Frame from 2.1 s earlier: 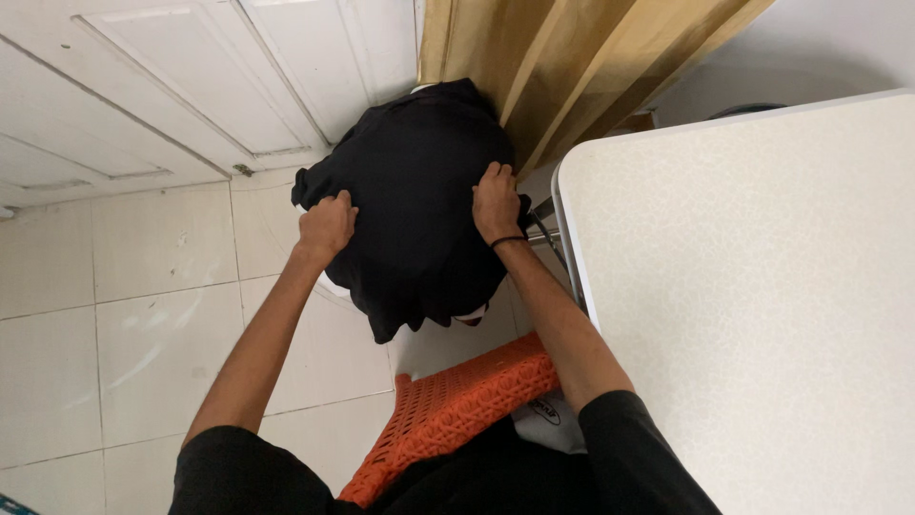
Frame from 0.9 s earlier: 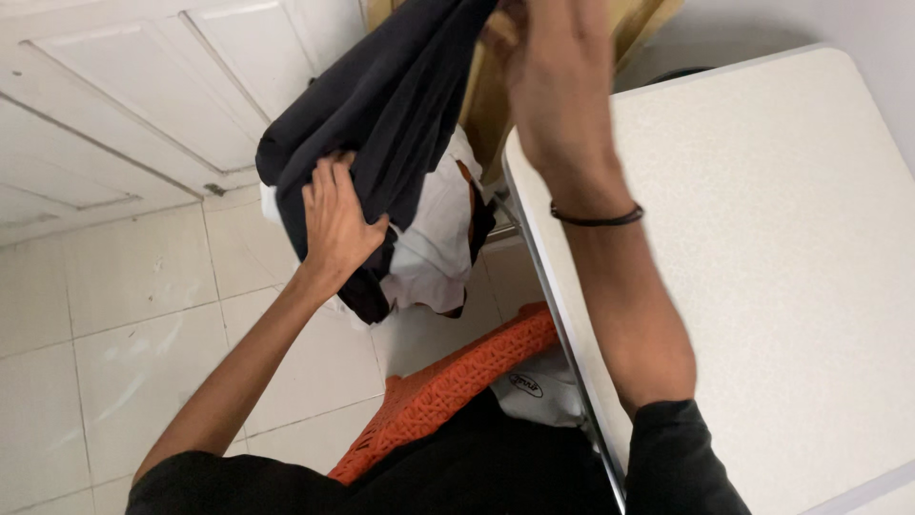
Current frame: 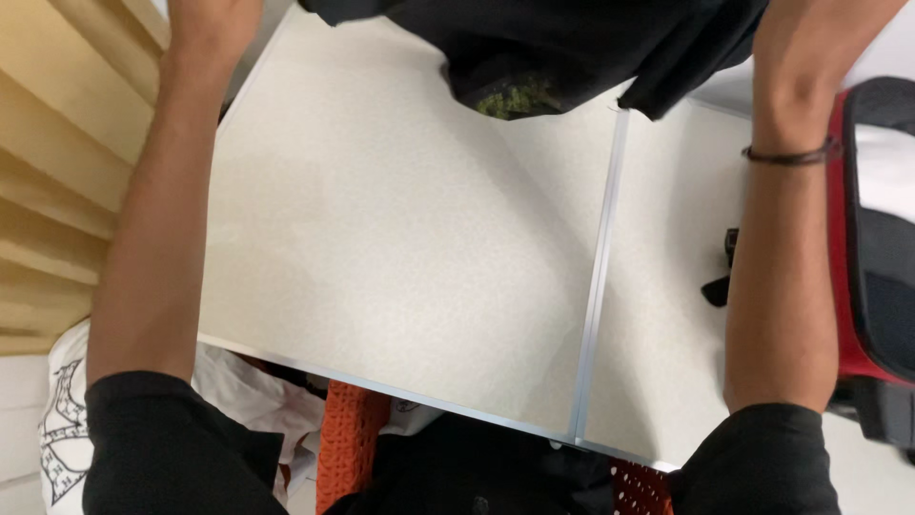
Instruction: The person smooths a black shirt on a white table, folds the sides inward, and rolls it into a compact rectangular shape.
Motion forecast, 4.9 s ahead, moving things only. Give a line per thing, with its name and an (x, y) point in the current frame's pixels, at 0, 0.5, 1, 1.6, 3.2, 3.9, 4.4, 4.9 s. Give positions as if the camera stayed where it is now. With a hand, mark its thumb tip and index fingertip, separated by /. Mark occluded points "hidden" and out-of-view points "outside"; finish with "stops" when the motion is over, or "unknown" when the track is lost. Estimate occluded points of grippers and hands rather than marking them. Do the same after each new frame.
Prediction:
black T-shirt: (550, 43) (483, 126) (471, 131) (482, 136) (495, 145) (518, 90) (552, 37) outside
left hand: (228, 9)/outside (249, 123)/(270, 106) (526, 248)/(521, 238) (573, 267)/(595, 216) (452, 141)/(440, 143) (323, 64)/(314, 65) unknown

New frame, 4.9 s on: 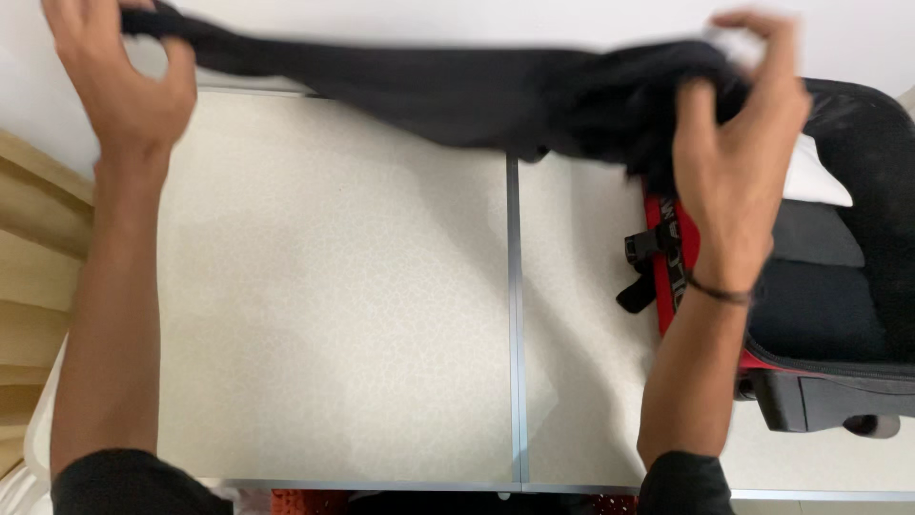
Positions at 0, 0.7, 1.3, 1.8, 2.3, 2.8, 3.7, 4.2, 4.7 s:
black T-shirt: (457, 93) (407, 238) (399, 239) (400, 238) (397, 233) (402, 224) (382, 206) (389, 254) (401, 261)
left hand: (166, 66)/(162, 57) (143, 297)/(154, 294) (256, 271)/(240, 227) (274, 177)/(263, 153) (261, 97)/(257, 90) (220, 76)/(239, 59) (146, 44)/(154, 54) (152, 163)/(158, 142) (137, 93)/(102, 78)
right hand: (671, 110)/(691, 68) (570, 368)/(582, 346) (616, 262)/(621, 250) (551, 163)/(561, 159) (548, 105)/(555, 108) (525, 81)/(525, 69) (579, 16)/(562, 22) (637, 187)/(656, 156) (580, 117)/(599, 89)

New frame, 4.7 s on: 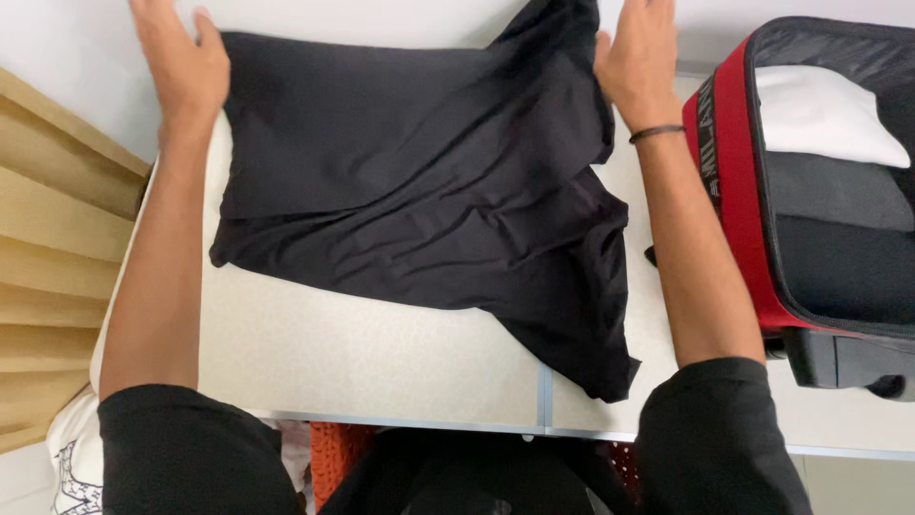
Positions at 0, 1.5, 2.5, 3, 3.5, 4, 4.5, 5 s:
black T-shirt: (429, 179) (412, 200) (420, 202) (422, 165) (404, 146) (469, 368) (448, 176) (424, 187)
left hand: outside (311, 281)/(308, 264) (226, 64)/(217, 60) unknown
right hand: (607, 36)/(629, 3) (581, 302)/(580, 276) outside outside (675, 49)/(692, 30) (720, 389)/(761, 381) outside (545, 82)/(555, 56)

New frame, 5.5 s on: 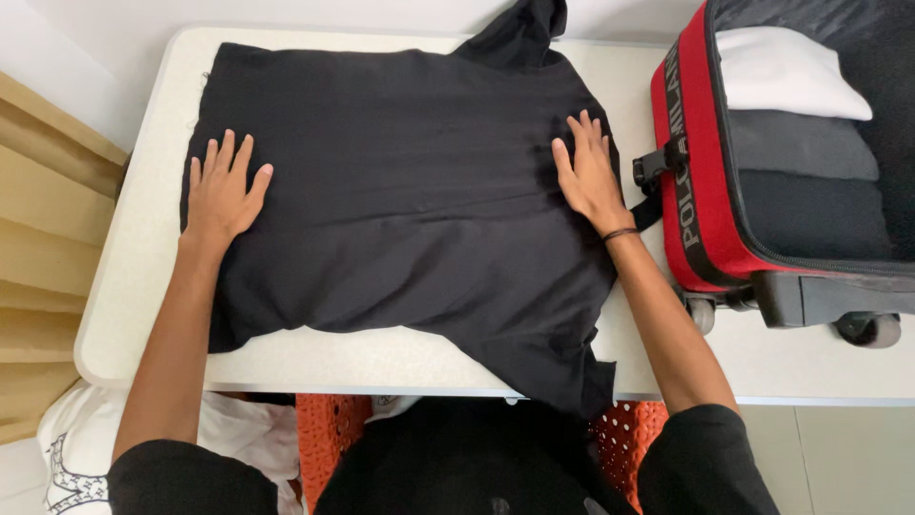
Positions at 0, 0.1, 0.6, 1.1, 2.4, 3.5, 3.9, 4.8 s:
black T-shirt: (407, 193) (400, 188) (396, 201) (388, 199) (394, 210) (395, 216) (385, 218) (368, 218)
left hand: (269, 171)/(247, 136) (281, 188)/(261, 151) (385, 361)/(378, 337) (483, 374)/(472, 322) (476, 420)/(486, 402) (470, 480)/(459, 460) (277, 343)/(250, 332) (131, 322)/(113, 310)
right hand: (552, 149)/(571, 120) (550, 170)/(563, 143) (520, 378)/(552, 320) (560, 325)/(545, 315) (604, 430)/(594, 379) (568, 364)/(574, 356) (483, 362)/(492, 343) (437, 389)/(439, 383)

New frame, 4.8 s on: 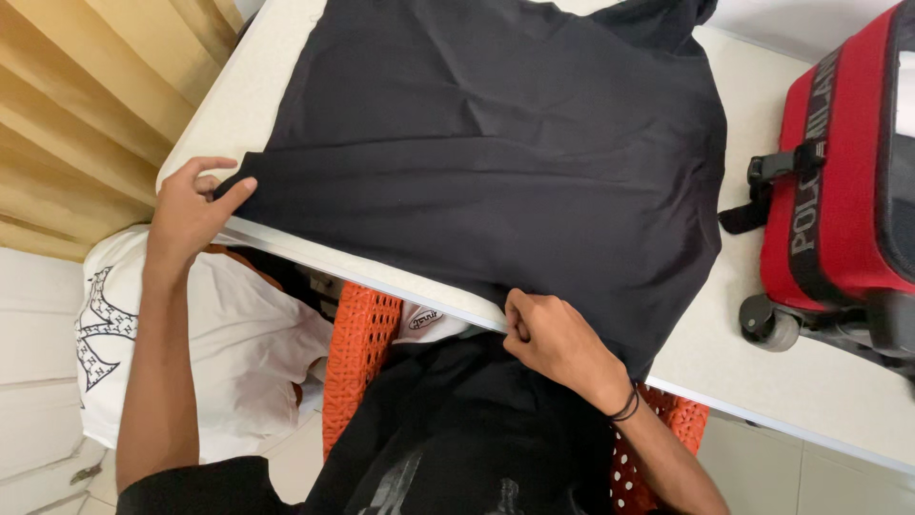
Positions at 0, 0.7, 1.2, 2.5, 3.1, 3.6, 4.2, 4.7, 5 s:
black T-shirt: (493, 150) (502, 161) (489, 150) (446, 151) (428, 130) (428, 126) (444, 127) (487, 139) (495, 136)
left hand: (248, 185)/(234, 171) (319, 92)/(289, 81) (289, 67)/(269, 58) (251, 215)/(228, 208) (203, 247)/(206, 246) (190, 223)/(181, 237) (203, 199)/(190, 192) (231, 192)/(219, 175) (357, 201)/(345, 160)
right hand: (512, 330)/(516, 325) (603, 189)/(623, 150) (602, 172)/(624, 144) outside outside outside (513, 59)/(532, 34) (561, 135)/(572, 106) (549, 269)/(578, 219)

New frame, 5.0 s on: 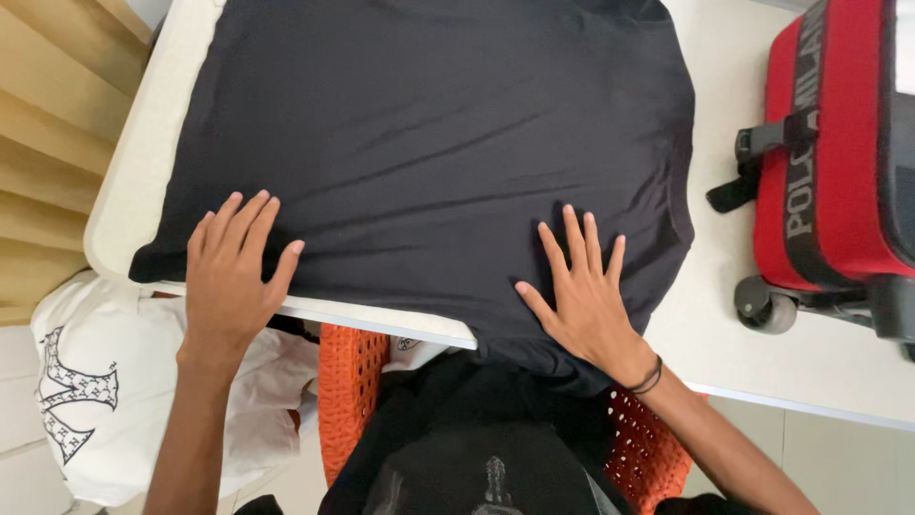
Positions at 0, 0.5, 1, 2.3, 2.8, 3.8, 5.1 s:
black T-shirt: (436, 150) (460, 174) (460, 196) (454, 164) (451, 175) (449, 163) (476, 171)
left hand: (295, 248)/(271, 206) (307, 270)/(266, 205) (486, 171)/(473, 116) outside outside outside outside
right hand: (520, 287)/(544, 227) (567, 308)/(610, 248) (523, 154)/(539, 110) (583, 49)/(608, 15) (583, 54)/(608, 20) (581, 52)/(606, 21) (591, 45)/(618, 12)

